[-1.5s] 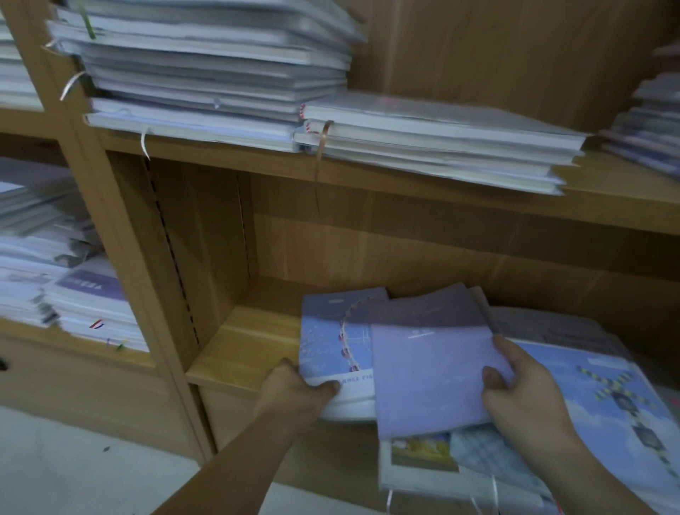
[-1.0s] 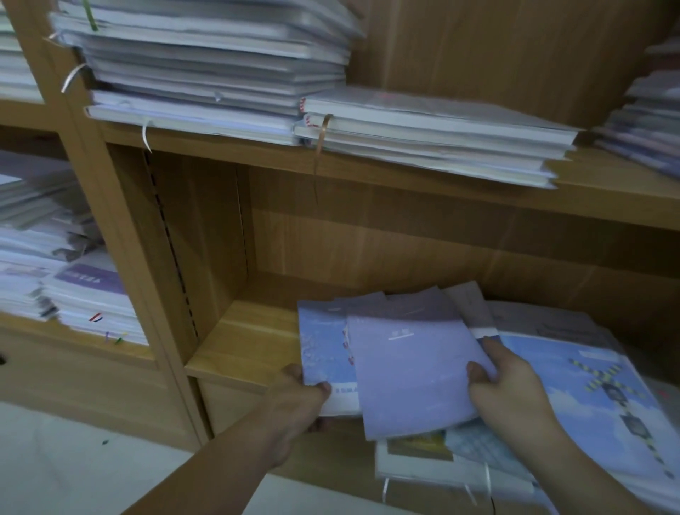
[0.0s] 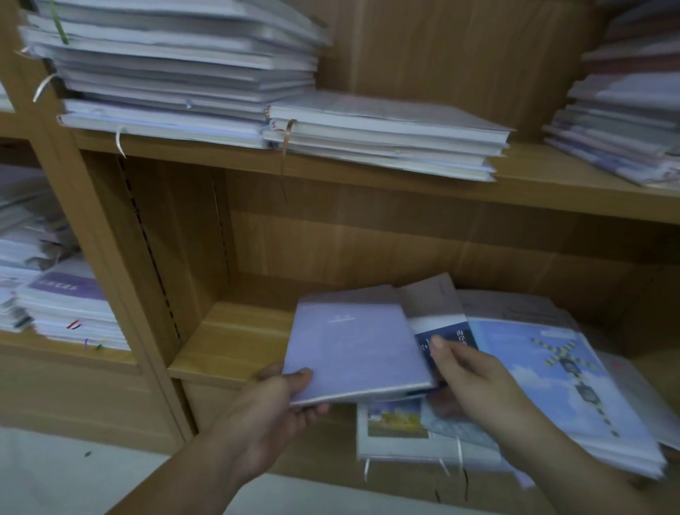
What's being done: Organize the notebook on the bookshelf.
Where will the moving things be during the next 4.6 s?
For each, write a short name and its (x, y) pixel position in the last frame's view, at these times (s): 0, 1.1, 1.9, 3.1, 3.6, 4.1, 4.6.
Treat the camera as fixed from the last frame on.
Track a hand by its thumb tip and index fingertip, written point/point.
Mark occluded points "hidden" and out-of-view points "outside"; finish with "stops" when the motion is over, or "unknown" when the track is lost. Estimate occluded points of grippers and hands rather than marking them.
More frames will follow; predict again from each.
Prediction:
blue Ferris wheel notebook: (351, 295) (311, 348) (375, 372) (348, 455) hidden outside (407, 17)
plain lavender notebook: (356, 350) (405, 375) (394, 452) outside hidden (444, 111) (403, 80)
left hand: (314, 375)/(319, 364) (296, 367)/(296, 363) (329, 396)/(325, 372) (236, 491)/(259, 451) unknown
right hand: (433, 341)/(420, 352) (454, 359)/(458, 333) (432, 367)/(444, 351) (454, 486)/(428, 461) unknown

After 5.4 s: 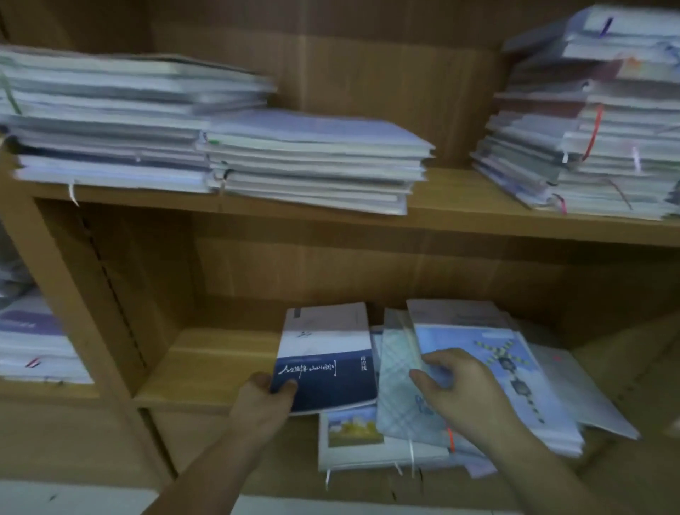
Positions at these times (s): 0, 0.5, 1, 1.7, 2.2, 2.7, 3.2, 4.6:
navy and white notebook: (327, 356) (319, 353) (326, 344) (411, 365) (352, 366) (360, 382) (358, 384) (311, 388)
blue railway crossing notebook: (494, 366) (478, 367) (420, 383) (427, 435) (367, 438) (375, 457) (371, 459) (348, 465)
pink-striped Prose Poet notebook: hidden hidden (507, 372) (507, 372) (488, 374) (485, 373) (468, 369) (380, 384)
left hand: (294, 382)/(281, 390) (287, 371)/(287, 368) (291, 380)/(293, 365) (378, 403)/(381, 395) (310, 387)/(312, 370) (322, 429)/(322, 415) (322, 430)/(321, 413) (326, 407)/(327, 402)
right hand: (411, 373)/(420, 357) (424, 393)/(431, 359) (429, 354)/(421, 359) (450, 381)/(455, 364) (454, 437)/(458, 374) (441, 401)/(437, 374) (425, 380)/(425, 359) (377, 401)/(405, 366)

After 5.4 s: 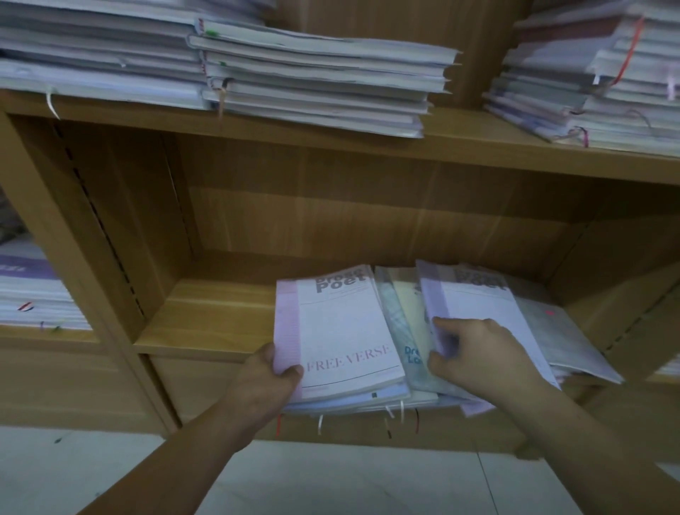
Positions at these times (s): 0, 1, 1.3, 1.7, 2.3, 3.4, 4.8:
blue railway crossing notebook: (356, 400) (348, 402) (348, 397) (345, 376) hidden hidden hidden
pink-striped Prose Poet notebook: (335, 334) (299, 332) (272, 322) (268, 308) hidden hidden hidden
purple-striped Prose Poet notebook: (483, 319) (382, 326) (331, 324) (330, 313) (296, 383) outside outside
left hand: (298, 364)/(296, 351) (313, 343)/(302, 343) (309, 350)/(300, 337) (303, 348)/(310, 331) (186, 468)/(215, 351) outside (349, 347)/(354, 327)
right hand: (430, 353)/(434, 319) (376, 332)/(414, 306) (361, 341)/(372, 307) (374, 325)/(381, 309) (360, 372)/(385, 334) outside (399, 318)/(428, 338)

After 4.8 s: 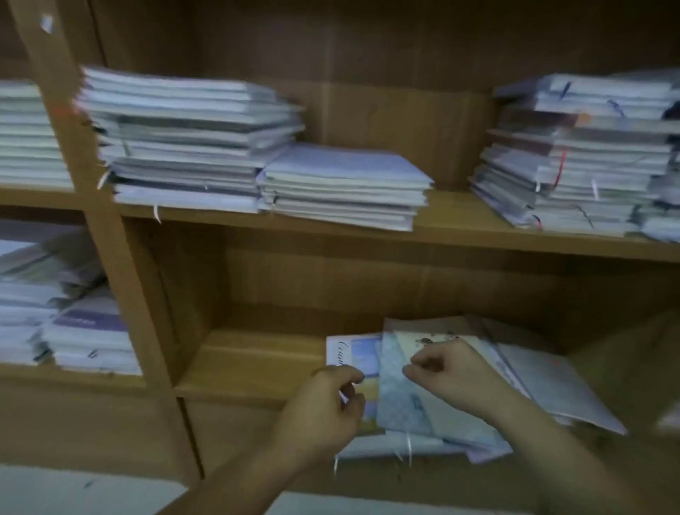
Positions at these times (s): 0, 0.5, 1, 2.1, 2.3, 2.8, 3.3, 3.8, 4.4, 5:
cream space-print notebook: (446, 377) (454, 371) (432, 372) (362, 387) (369, 390) (377, 385) (377, 379) (380, 375) (320, 361) (373, 451)
teal plaid notebook: (397, 388) (405, 383) (443, 440) (382, 451) (392, 451) (398, 446) (392, 448) hidden hidden hidden
blue-striped Prose Poet notebook: hidden hidden (492, 366) (446, 381) (456, 383) (463, 375) (477, 355) (489, 386) (377, 389) (380, 386)
left hand: (363, 393)/(368, 376) (411, 393)/(399, 392) (403, 372)/(398, 378) (337, 424)/(333, 422) (345, 426)/(340, 427) (347, 421)/(341, 416) (342, 406)/(332, 379) (410, 408)/(406, 386) (342, 405)/(324, 389) (350, 408)/(344, 389)
right hand: (405, 369)/(429, 386) (463, 394)/(480, 372) (440, 400)/(456, 376) (445, 378)/(478, 365) (469, 381)/(502, 381) (499, 383)/(539, 347) (498, 376)/(512, 336) (549, 387)/(557, 341) (405, 391)/(408, 354) (399, 392)/(421, 371)

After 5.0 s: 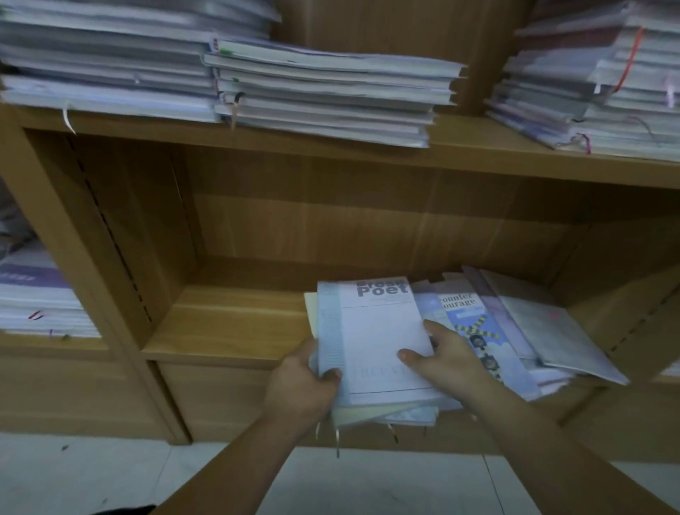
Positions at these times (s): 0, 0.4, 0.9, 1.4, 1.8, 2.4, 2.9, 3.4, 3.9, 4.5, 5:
cream space-print notebook: (367, 412) (415, 423) (425, 416) (398, 411) (408, 401) (382, 397) (404, 401) outside (422, 26) (362, 12) hidden
blue-striped Prose Poet notebook: (374, 342) (409, 343) (428, 341) (394, 340) (397, 333) (369, 331) (394, 319) (445, 412) outside outside outside
Country landscape notebook: (331, 335) (331, 335) (345, 331) (326, 336) (339, 337) (316, 317) hidden hidden hidden hidden hidden
left hand: (340, 367)/(333, 346) (384, 373)/(370, 342) (356, 366)/(336, 349) (333, 381)/(329, 387) (340, 344)/(355, 347) (352, 355)/(349, 334) (366, 350)/(333, 292) outside/(261, 343) unknown
right hand: (395, 348)/(418, 324) (429, 354)/(448, 324) (459, 364)/(470, 333) (429, 358)/(432, 327) (430, 352)/(430, 325) (404, 354)/(408, 327) (435, 345)/(446, 313) outside/(612, 345) outside outside outside

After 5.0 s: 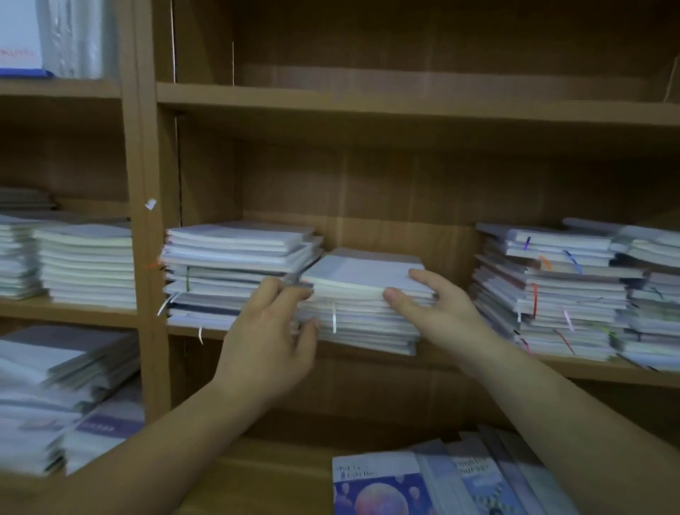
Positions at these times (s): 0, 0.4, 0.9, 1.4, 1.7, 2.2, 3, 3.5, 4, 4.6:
hot-air balloon notebook: (380, 494) (380, 494) outside outside outside (429, 511) outside outside outside (401, 271)
blue railway crossing notebook: (483, 486) (483, 486) (483, 486) (468, 501) (467, 501) (493, 513) (504, 488) hidden hidden hidden
pale blue plaid notebook: (441, 480) (441, 480) (451, 508) (421, 481) (420, 474) (423, 451) hidden hidden hidden hidden
left hand: (318, 321)/(312, 290) (360, 467)/(361, 438) outside outside outside outside outside/(436, 505) outside/(368, 505) outside/(310, 513) (303, 281)/(316, 253)
right hand: (387, 287)/(410, 266) (423, 420)/(431, 400) outside (438, 514)/outside outside (515, 503)/outside outside/(521, 507) outside outside (469, 278)/(489, 249)

